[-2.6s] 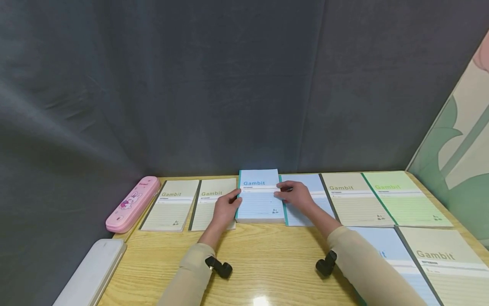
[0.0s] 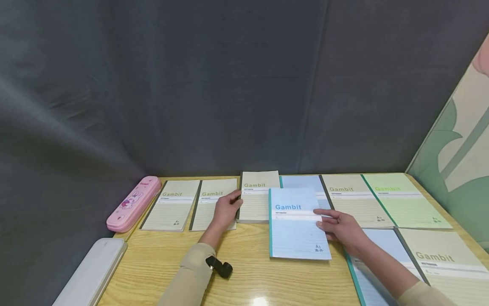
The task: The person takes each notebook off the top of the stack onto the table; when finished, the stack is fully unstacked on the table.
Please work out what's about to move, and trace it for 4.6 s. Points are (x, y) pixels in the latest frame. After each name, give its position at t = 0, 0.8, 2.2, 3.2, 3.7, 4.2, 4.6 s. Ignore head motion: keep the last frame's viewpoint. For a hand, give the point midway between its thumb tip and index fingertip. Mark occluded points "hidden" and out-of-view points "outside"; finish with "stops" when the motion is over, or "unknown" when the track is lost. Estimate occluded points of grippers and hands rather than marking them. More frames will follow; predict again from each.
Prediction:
blue Gambit notebook: (297, 222) (312, 244) (319, 268) stops
right hand: (320, 218) (337, 239) (346, 266) (304, 211) (290, 192) (283, 191) (283, 192)

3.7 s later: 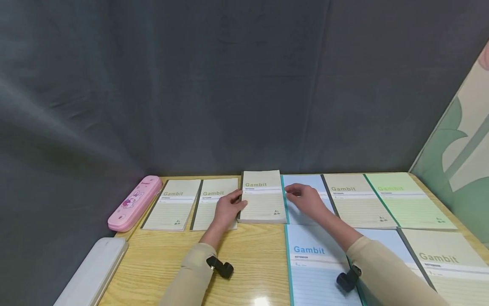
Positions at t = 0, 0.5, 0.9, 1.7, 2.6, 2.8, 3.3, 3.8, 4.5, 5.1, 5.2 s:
beige Gambit notebook: (263, 195) (263, 195) (262, 195) (258, 198) (252, 208) (251, 213) (249, 228) (253, 245) (257, 261) (258, 266) (257, 267)
left hand: (250, 196) (251, 196) (249, 196) (244, 197) (238, 206) (237, 210) (235, 224) (239, 241) (241, 258) stops

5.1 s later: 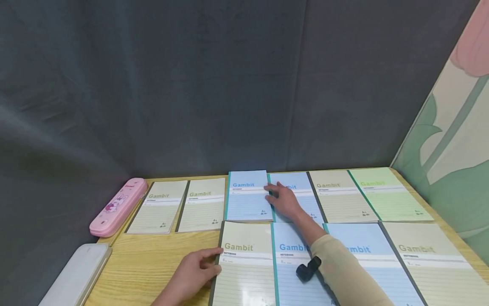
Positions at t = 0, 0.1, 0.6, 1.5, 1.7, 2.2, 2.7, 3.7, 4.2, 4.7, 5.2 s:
blue Gambit notebook: (249, 195) (249, 195) (249, 195) (249, 195) (249, 195) (248, 195) (248, 195) (237, 198) (226, 209) (219, 225) (209, 245)
left hand: (228, 259) (225, 257) (216, 229) (227, 206) (230, 200) (237, 195) (236, 196) (224, 199) (213, 211) (205, 228) (195, 246)

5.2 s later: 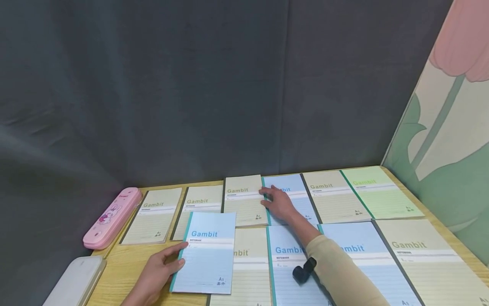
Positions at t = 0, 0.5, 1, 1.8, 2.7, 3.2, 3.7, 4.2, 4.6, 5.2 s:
blue Gambit notebook: (206, 251) (196, 265) (184, 277) (181, 286) stops
left hand: (191, 252) (183, 267) (170, 281) (167, 290) (188, 246) (211, 221) (222, 210) (224, 202) (228, 199) (230, 198)

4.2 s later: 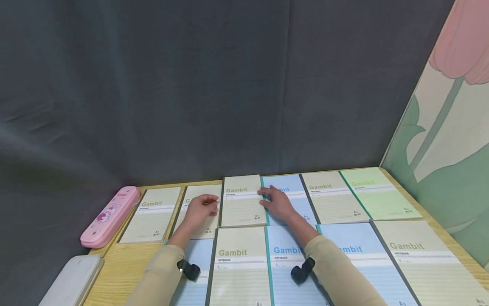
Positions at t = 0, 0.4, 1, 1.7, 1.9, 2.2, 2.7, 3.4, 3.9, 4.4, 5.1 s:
beige Gambit notebook: (243, 200) (243, 200) (243, 199) (242, 198) (239, 198) (231, 199) (214, 210) (194, 231) (177, 247) (150, 264) (134, 276)
left hand: (223, 202) (226, 199) (228, 198) (230, 197) (226, 197) (217, 199) (201, 211) (180, 232) (163, 246) (136, 262) (121, 276)

